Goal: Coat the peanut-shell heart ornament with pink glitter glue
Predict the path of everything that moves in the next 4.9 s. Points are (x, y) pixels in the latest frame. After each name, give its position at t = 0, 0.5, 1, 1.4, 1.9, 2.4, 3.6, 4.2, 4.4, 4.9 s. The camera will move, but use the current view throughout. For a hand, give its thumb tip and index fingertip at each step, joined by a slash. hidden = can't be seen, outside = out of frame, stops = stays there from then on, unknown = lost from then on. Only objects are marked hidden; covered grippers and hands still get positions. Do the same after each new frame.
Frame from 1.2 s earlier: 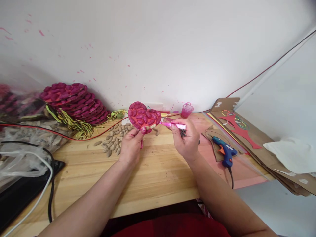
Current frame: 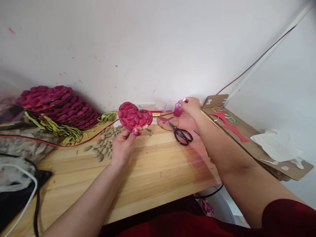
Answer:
pink peanut-shell heart ornament: (134, 117) (132, 117) (132, 115) (135, 113) (136, 111) (139, 112) (138, 112) (137, 113) stops
pink and white glue brush: (182, 103) (170, 111) (158, 128) (157, 128) (161, 127) (158, 129) (157, 127) (160, 126) (157, 130) (157, 128)
right hand: (180, 100)/(181, 103) (174, 105)/(171, 107) (157, 128)/(158, 127) (157, 128)/(157, 127) (159, 127)/(159, 127) (157, 129)/(156, 128) (158, 128)/(156, 128) (160, 126)/(158, 125) (157, 129)/(155, 130) (157, 129)/(155, 130)

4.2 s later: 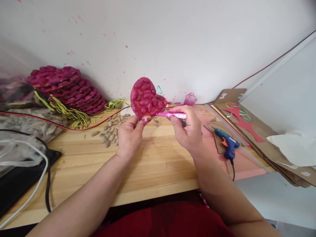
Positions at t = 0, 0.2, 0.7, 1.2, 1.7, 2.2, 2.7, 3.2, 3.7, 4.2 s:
pink peanut-shell heart ornament: (147, 100) (147, 101) (145, 102) (145, 102) (145, 103) (143, 104) (151, 101) stops
pink and white glue brush: (172, 115) (168, 119) (169, 118) (171, 118) (172, 116) (176, 114) (183, 110) (176, 113) (178, 112) (179, 111)
left hand: (148, 117)/(149, 116) (148, 117)/(150, 115) (148, 118)/(149, 117) (148, 117)/(148, 115) (148, 118)/(148, 116) (148, 115)/(146, 118) (154, 113)/(153, 113) stops
right hand: (172, 115)/(170, 114) (168, 118)/(166, 119) (169, 119)/(167, 119) (170, 118)/(169, 118) (173, 115)/(171, 115) (176, 114)/(176, 111) (185, 107)/(184, 109) (177, 111)/(176, 112) (178, 109)/(178, 112) (180, 108)/(179, 111)

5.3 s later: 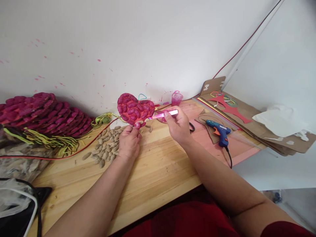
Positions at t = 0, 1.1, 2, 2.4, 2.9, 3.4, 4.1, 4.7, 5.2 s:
left hand: (143, 121)/(140, 122) (143, 122)/(142, 122) (141, 120)/(140, 124) (141, 120)/(137, 127) (137, 122)/(137, 124) stops
right hand: (165, 111)/(166, 112) (165, 110)/(167, 112) (166, 108)/(169, 112) (166, 107)/(169, 111) (165, 109)/(166, 111) (162, 114)/(162, 114) stops

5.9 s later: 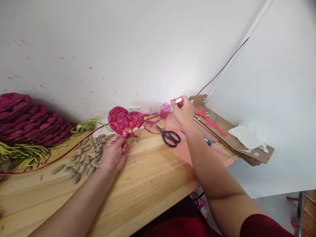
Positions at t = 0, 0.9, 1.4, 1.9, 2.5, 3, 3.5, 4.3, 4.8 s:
pink and white glue brush: (174, 103) (168, 105) (161, 113) (150, 130) (153, 127) (152, 128) (148, 131) (152, 127) (152, 127)
left hand: (131, 131)/(128, 133) (134, 132)/(131, 137) (131, 130)/(127, 143) (133, 131)/(128, 139) (133, 132)/(130, 139) (134, 132)/(132, 142) stops
right hand: (172, 101)/(173, 103) (167, 103)/(168, 105) (164, 107)/(163, 112) (151, 129)/(150, 128) (154, 126)/(153, 126) (153, 127)/(152, 126) (150, 131)/(147, 130) (154, 126)/(152, 125) (153, 127)/(152, 126)

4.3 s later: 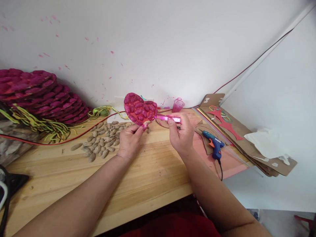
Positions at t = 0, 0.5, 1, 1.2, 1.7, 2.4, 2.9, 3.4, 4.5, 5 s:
pink and white glue brush: (168, 118) (167, 119) (169, 118) (166, 120) (167, 120) (160, 123) (162, 122) (163, 121) (166, 120) (163, 122)
left hand: (148, 125)/(146, 133) (147, 124)/(146, 132) (147, 122)/(145, 131) (147, 121)/(145, 128) (147, 121)/(145, 126) (148, 122)/(140, 133) (147, 120)/(140, 131) (146, 120)/(138, 131) (146, 120)/(139, 132) (147, 120)/(142, 131)
right hand: (170, 119)/(168, 117) (169, 119)/(167, 118) (171, 118)/(169, 117) (168, 120)/(166, 119) (168, 121)/(166, 119) (161, 124)/(157, 123) (164, 122)/(162, 120) (166, 121)/(163, 119) (167, 120)/(164, 118) (165, 122)/(161, 121)

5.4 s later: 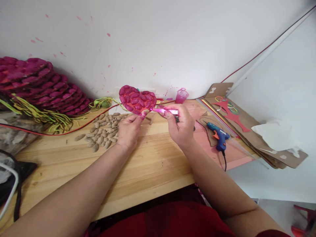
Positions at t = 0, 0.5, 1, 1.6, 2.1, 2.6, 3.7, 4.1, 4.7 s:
pink peanut-shell heart ornament: (137, 100) (138, 101) (138, 102) (139, 103) (139, 103) (140, 103) (142, 102) stops
pink and white glue brush: (165, 111) (169, 109) (169, 110) (168, 110) (167, 110) (170, 109) (173, 108) stops
left hand: (149, 111)/(144, 121) (148, 112)/(141, 121) (148, 110)/(138, 123) (147, 112)/(144, 116) (146, 112)/(143, 116) (145, 112)/(143, 116) (146, 111)/(146, 114) stops
right hand: (168, 111)/(165, 110) (170, 109)/(169, 108) (171, 109)/(169, 108) (171, 111)/(168, 108) (170, 111)/(168, 108) (172, 109)/(170, 106) (177, 107)/(174, 106) stops

